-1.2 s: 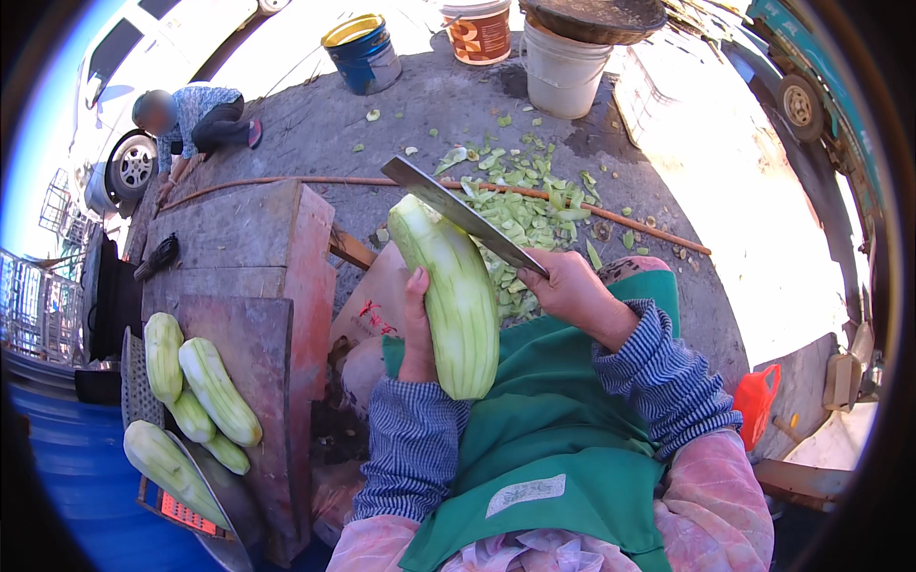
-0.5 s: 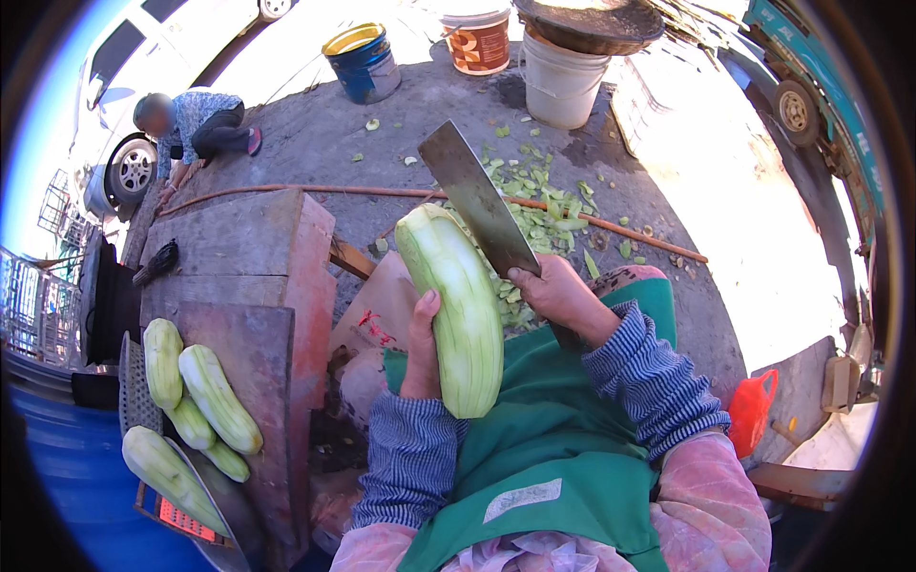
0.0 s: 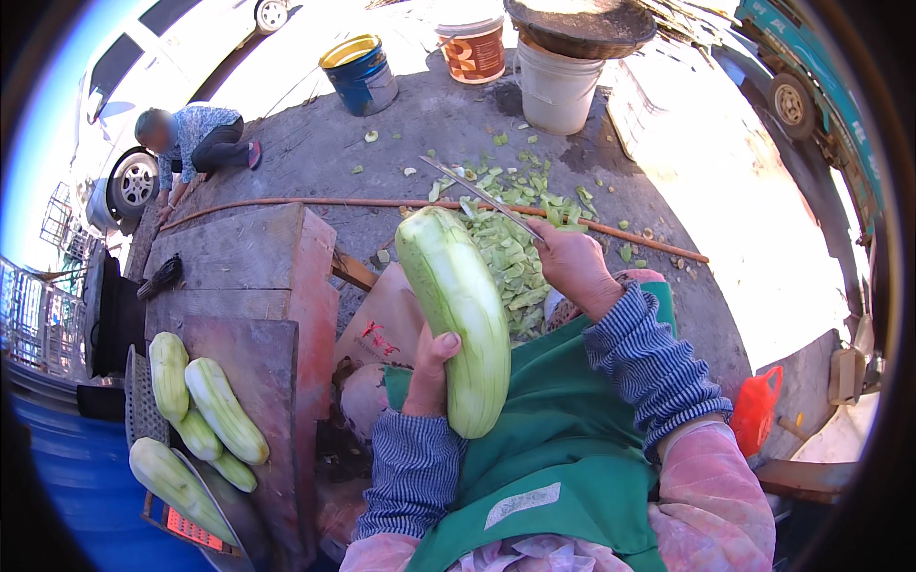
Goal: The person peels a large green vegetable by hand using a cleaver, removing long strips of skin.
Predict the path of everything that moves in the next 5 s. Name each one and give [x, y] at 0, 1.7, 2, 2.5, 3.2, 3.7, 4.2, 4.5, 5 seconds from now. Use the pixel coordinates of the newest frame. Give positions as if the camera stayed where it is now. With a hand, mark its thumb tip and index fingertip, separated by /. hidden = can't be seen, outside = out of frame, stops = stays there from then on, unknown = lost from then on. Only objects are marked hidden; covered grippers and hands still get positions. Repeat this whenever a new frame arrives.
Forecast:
large pale green gourd: [462, 315] [478, 307] [480, 315] [449, 309] [420, 310] [425, 306] [427, 307] [432, 309] [438, 304]
steel cleaver: [490, 202] [503, 234] [507, 227] [473, 398] [478, 267] [434, 394] [480, 326] [442, 386] [442, 358]
left hand: [452, 332]/[476, 297] [471, 319]/[473, 283] [467, 302]/[464, 281] [387, 290]/[436, 261] [367, 299]/[408, 259] [369, 294]/[421, 262] [385, 291]/[420, 267] [381, 291]/[432, 265] [392, 290]/[442, 265]
right hand: [548, 253]/[531, 222] [514, 289]/[508, 296] [514, 286]/[507, 292] [564, 391]/[533, 344] [544, 323]/[529, 278] [526, 375]/[495, 338] [554, 347]/[534, 307] [530, 363]/[498, 330] [529, 338]/[495, 308]

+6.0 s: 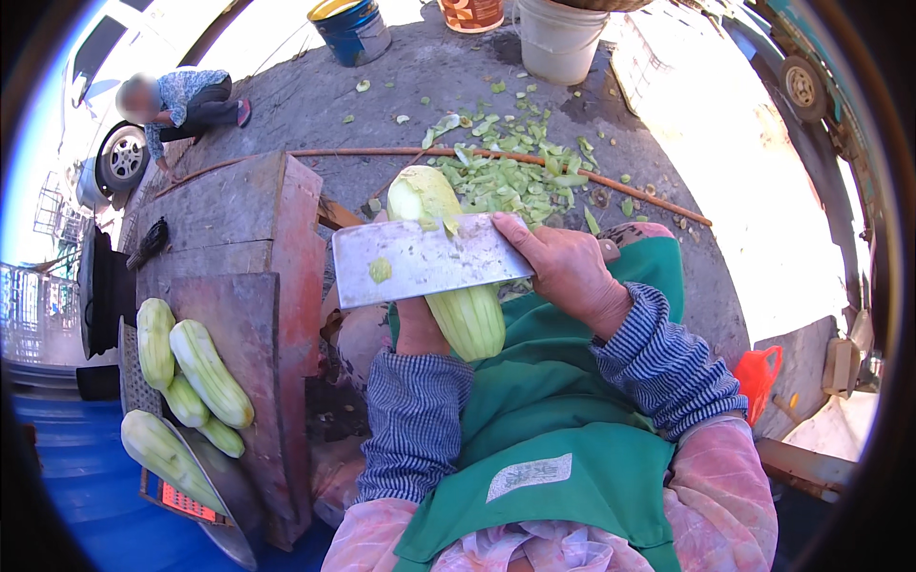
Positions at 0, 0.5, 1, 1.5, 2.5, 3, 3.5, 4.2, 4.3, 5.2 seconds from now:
steel cleaver: [439, 257] [435, 262] [466, 187] [443, 234] [479, 167] [417, 264] [414, 259] [444, 201] [413, 245] [413, 199]
right hand: [530, 255]/[498, 218] [529, 258]/[496, 220] [543, 225]/[521, 187] [527, 252]/[498, 212] [555, 218]/[532, 177] [511, 255]/[475, 217] [511, 258]/[472, 216] [534, 235]/[506, 191] [517, 250]/[480, 203] [518, 230]/[485, 182]

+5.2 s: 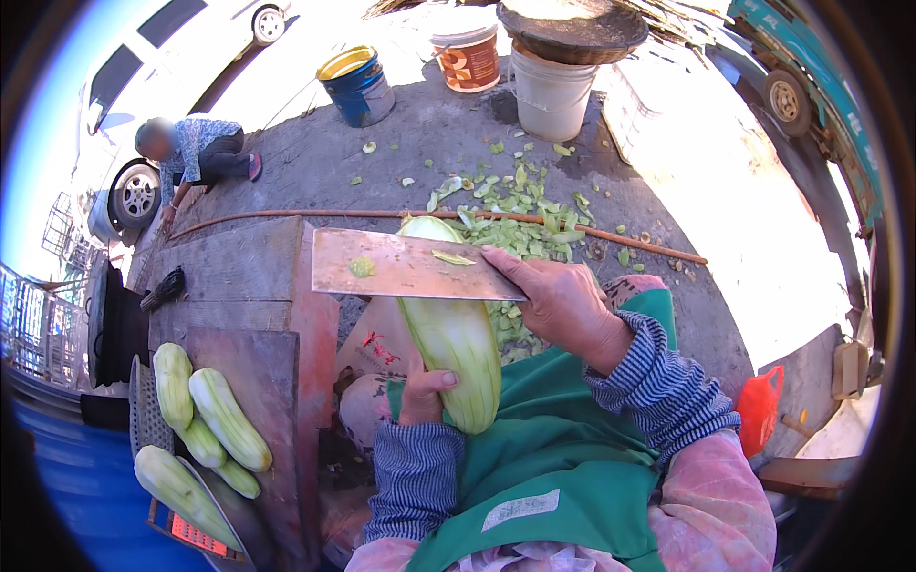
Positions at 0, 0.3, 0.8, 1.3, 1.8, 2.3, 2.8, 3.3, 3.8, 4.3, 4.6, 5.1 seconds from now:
large pale green gourd: [449, 325] [448, 330] [443, 323] [456, 331] [431, 324] [418, 322] [418, 315] [434, 343] [437, 340] [444, 325] [446, 340] [444, 326]
steel cleaver: [424, 267] [423, 274] [474, 238] [474, 229] [473, 430] [440, 431] [489, 375] [497, 331] [491, 309] [469, 372] [490, 294] [443, 386]
left hand: [456, 377]/[461, 316] [453, 399]/[456, 320] [416, 337]/[451, 302] [413, 311]/[447, 289] [380, 311]/[427, 284] [380, 304]/[427, 280] [374, 298]/[438, 282] [388, 304]/[437, 282] [385, 308]/[426, 286] [400, 300]/[446, 289] [408, 309]/[439, 286] [409, 306]/[442, 282]
right hand: [518, 293]/[488, 251] [520, 287]/[488, 248] [487, 301]/[480, 307] [501, 305]/[491, 303] [563, 410]/[526, 381] [527, 408]/[499, 371] [574, 379]/[543, 340] [575, 350]/[549, 316] [565, 335]/[539, 299] [546, 355]/[513, 323] [534, 369]/[518, 346] [526, 367]/[487, 337]

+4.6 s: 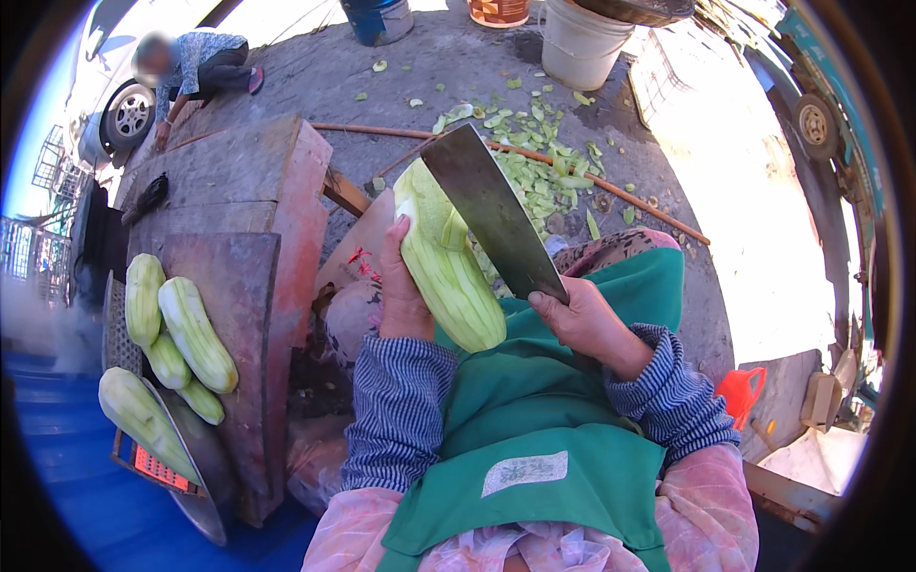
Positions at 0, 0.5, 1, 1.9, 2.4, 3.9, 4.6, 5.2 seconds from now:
large pale green gourd: [441, 260] [440, 245] [443, 242] [452, 261] [445, 258] [436, 251] [423, 238] [425, 243]
steel cleaver: [497, 216] [433, 309] [423, 287] [481, 224] [488, 199] [497, 186] [477, 313] [431, 317]
left hand: [404, 220]/[439, 202] [405, 217]/[443, 199] [417, 227]/[427, 203] [417, 227]/[431, 210] [420, 234]/[428, 211] [383, 231]/[439, 208] [376, 220]/[452, 208] [379, 220]/[453, 216]
right hand: [534, 306]/[519, 278] [526, 302]/[489, 261] [516, 297]/[487, 254] [549, 257]/[529, 214] [525, 262]/[516, 246] [534, 261]/[528, 230] [554, 324]/[538, 270] [525, 326]/[498, 273]

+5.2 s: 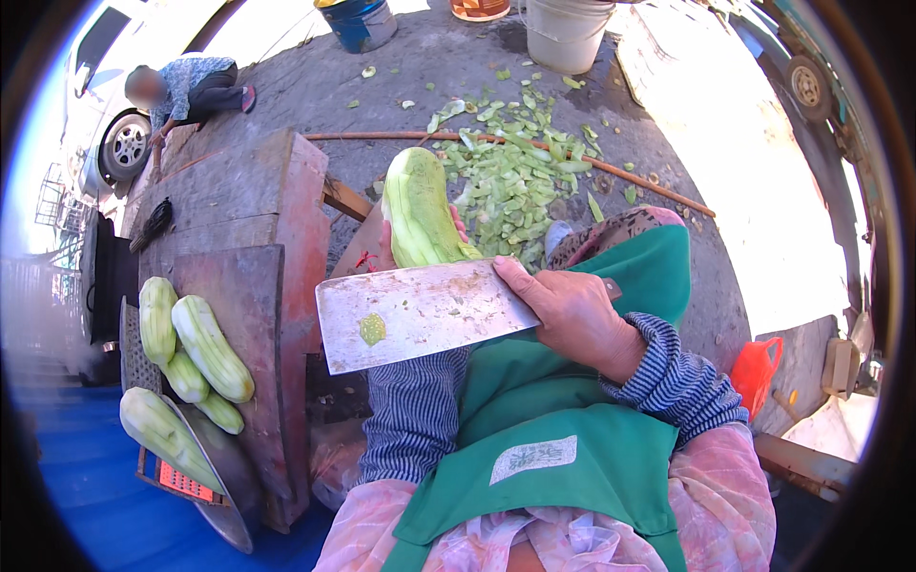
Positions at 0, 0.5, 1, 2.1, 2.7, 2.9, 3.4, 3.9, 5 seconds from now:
large pale green gourd: [425, 239] [425, 236] [440, 262] [440, 256] [440, 274] [453, 265] [462, 265] [448, 270] [437, 257]
steel cleaver: [437, 310] [431, 297] [455, 233] [401, 253] [412, 235] [431, 216] [474, 173] [442, 184] [504, 146]
left hand: [378, 221]/[451, 210] [380, 222]/[439, 206] [386, 231]/[426, 203] [387, 242]/[440, 211] [385, 245]/[446, 215] [394, 247]/[449, 212] [409, 243]/[464, 216] [396, 250]/[454, 216] [389, 263]/[453, 217]
right hand: [531, 311]/[497, 261] [528, 298]/[494, 253] [530, 255]/[506, 219] [499, 257]/[462, 213] [502, 242]/[473, 199] [523, 242]/[495, 195] [544, 222]/[516, 178] [533, 222]/[508, 177] [547, 208]/[537, 179]

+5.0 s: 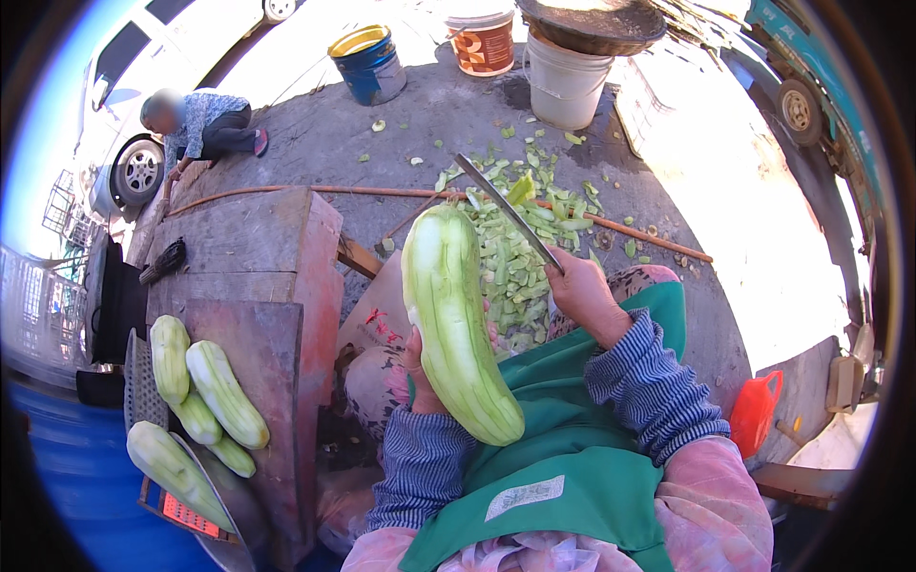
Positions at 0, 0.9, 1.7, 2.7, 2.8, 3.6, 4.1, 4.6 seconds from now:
large pale green gourd: [449, 323] [460, 330] [481, 314] [438, 298] [435, 296] [433, 299] [438, 296] [443, 305]
steel cleaver: [511, 214] [463, 272] [509, 247] [499, 324] [483, 386] [466, 410] [472, 395] [496, 348]
left hand: [405, 328]/[464, 284] [439, 363]/[470, 307] [466, 308]/[453, 275] [408, 293]/[447, 273] [404, 294]/[445, 271] [406, 298]/[449, 279] stops
right hand: [551, 273]/[542, 245] [565, 283]/[534, 242] [515, 311]/[501, 315] [569, 361]/[551, 323] [579, 385]/[541, 352] [560, 385]/[521, 359] [566, 381]/[525, 349] [567, 347]/[541, 314]

